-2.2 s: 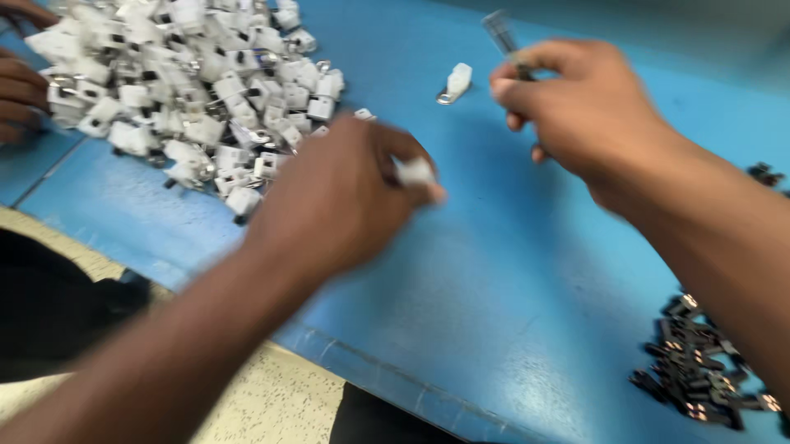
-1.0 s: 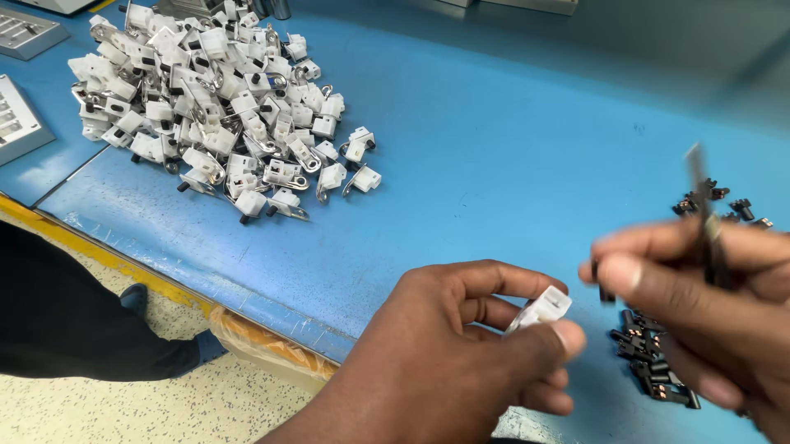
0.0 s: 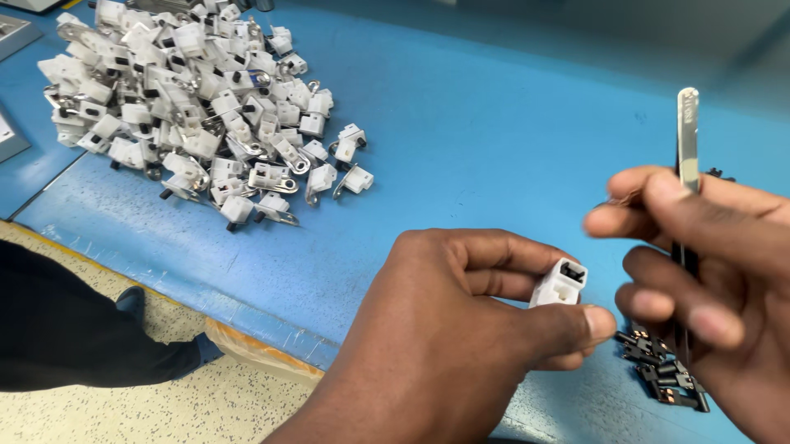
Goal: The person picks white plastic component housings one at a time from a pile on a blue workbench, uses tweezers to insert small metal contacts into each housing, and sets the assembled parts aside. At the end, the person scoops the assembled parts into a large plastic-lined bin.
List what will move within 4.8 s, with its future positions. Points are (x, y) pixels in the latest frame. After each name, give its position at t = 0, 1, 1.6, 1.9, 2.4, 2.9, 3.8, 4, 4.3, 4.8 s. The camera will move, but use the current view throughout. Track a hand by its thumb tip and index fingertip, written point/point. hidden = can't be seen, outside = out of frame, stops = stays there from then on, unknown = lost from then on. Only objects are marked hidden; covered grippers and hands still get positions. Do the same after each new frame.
white plastic housing with metal tab: (559, 284) (555, 279) (533, 284) (542, 301) (548, 315) (551, 320) (317, 109) hidden hidden hidden
metal tweezers: (686, 210) (713, 300) (690, 228) (631, 224) (689, 203) (690, 210) (701, 228) (730, 260) outside hidden
small black plastic insert: (571, 271) (570, 263) (568, 280) (567, 288) (566, 301) (571, 311) hidden hidden hidden hidden
small copper contact: (621, 200) (581, 264) (576, 281) (573, 289) (568, 304) (575, 315) hidden hidden hidden hidden
left hand: (598, 323)/(557, 291) (606, 313)/(576, 290) (580, 320)/(549, 287) (579, 341)/(555, 304) (572, 351)/(567, 349) (571, 356)/(559, 331) (343, 138)/(331, 113) (377, 138)/(355, 112) (359, 132)/(354, 115) (329, 414)/(327, 396)
right hand: (674, 186)/(635, 199) (595, 278)/(582, 248) (597, 266)/(607, 233) (612, 251)/(594, 252) (704, 188)/(668, 173) (686, 195)/(652, 185) (707, 203)/(679, 190) (725, 250)/(691, 236) outside/(787, 265) (572, 389)/(519, 361)

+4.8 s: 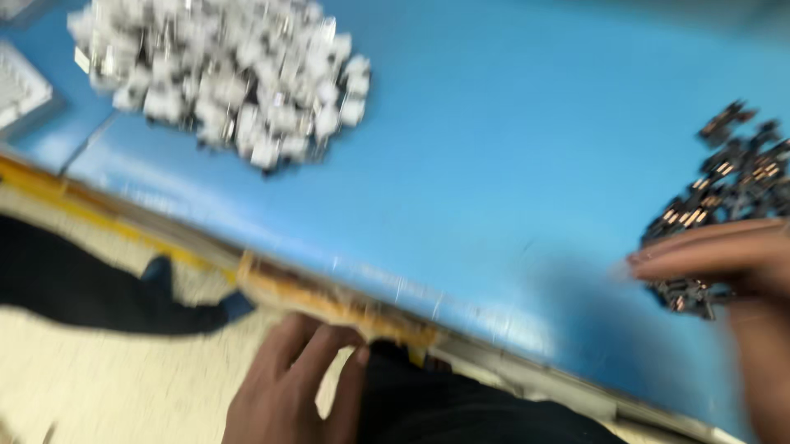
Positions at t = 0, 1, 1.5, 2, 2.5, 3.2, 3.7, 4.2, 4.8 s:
orange plastic-lined bin of housings: (333, 308) (377, 232) (364, 282) (368, 268) stops
handful of white plastic housings: hidden hidden hidden hidden (385, 234) (391, 247) (382, 253) (379, 258) (392, 238)
left hand: (364, 346)/(361, 332) (350, 276)/(347, 275) (347, 295)/(345, 291) (392, 239)/(378, 204) (382, 252)/(378, 213) (384, 290)/(377, 228) (381, 293)/(378, 233) (374, 293)/(379, 241) (398, 259)/(378, 228)
right hand: (600, 297)/(548, 277) (385, 323)/(397, 280) (383, 334)/(390, 292) (379, 240)/(381, 209) (376, 245)/(392, 202) (398, 268)/(403, 220) (369, 263)/(378, 233) (374, 258)/(387, 251) (397, 239)/(401, 242)

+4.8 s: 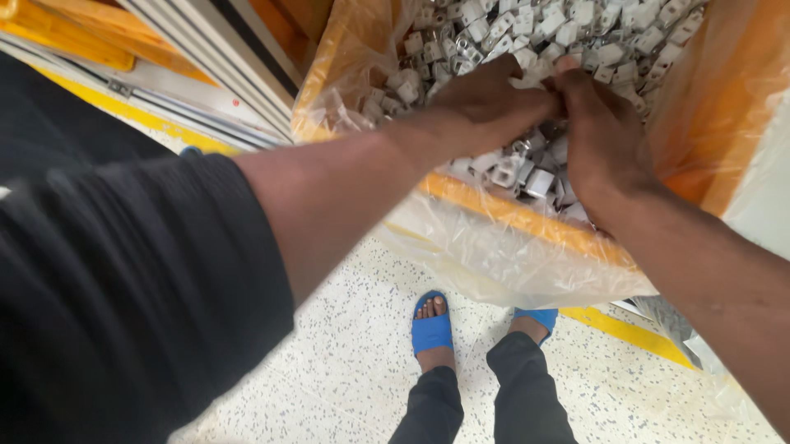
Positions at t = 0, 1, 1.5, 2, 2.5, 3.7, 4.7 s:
handful of white plastic housings: (543, 76) outside outside outside hidden hidden hidden
left hand: (565, 108)/(502, 70) outside outside outside unknown
right hand: (569, 69)/(550, 89) outside outside outside unknown

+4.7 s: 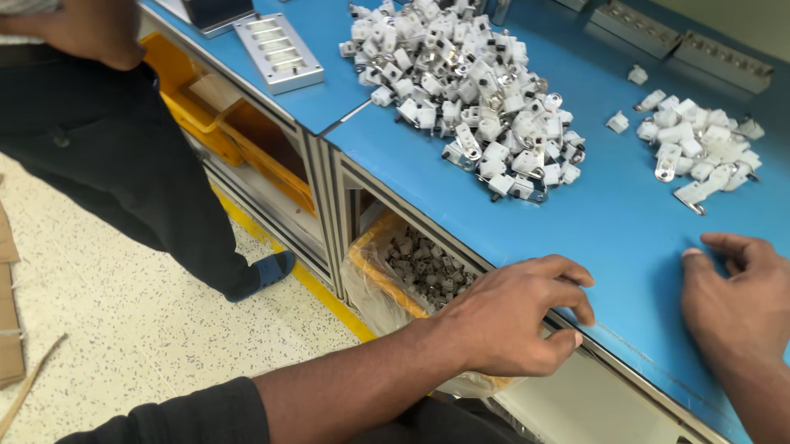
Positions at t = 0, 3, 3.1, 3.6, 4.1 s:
right hand: (690, 254)/(714, 246) outside/(562, 430) outside (459, 249)/(482, 225) unknown

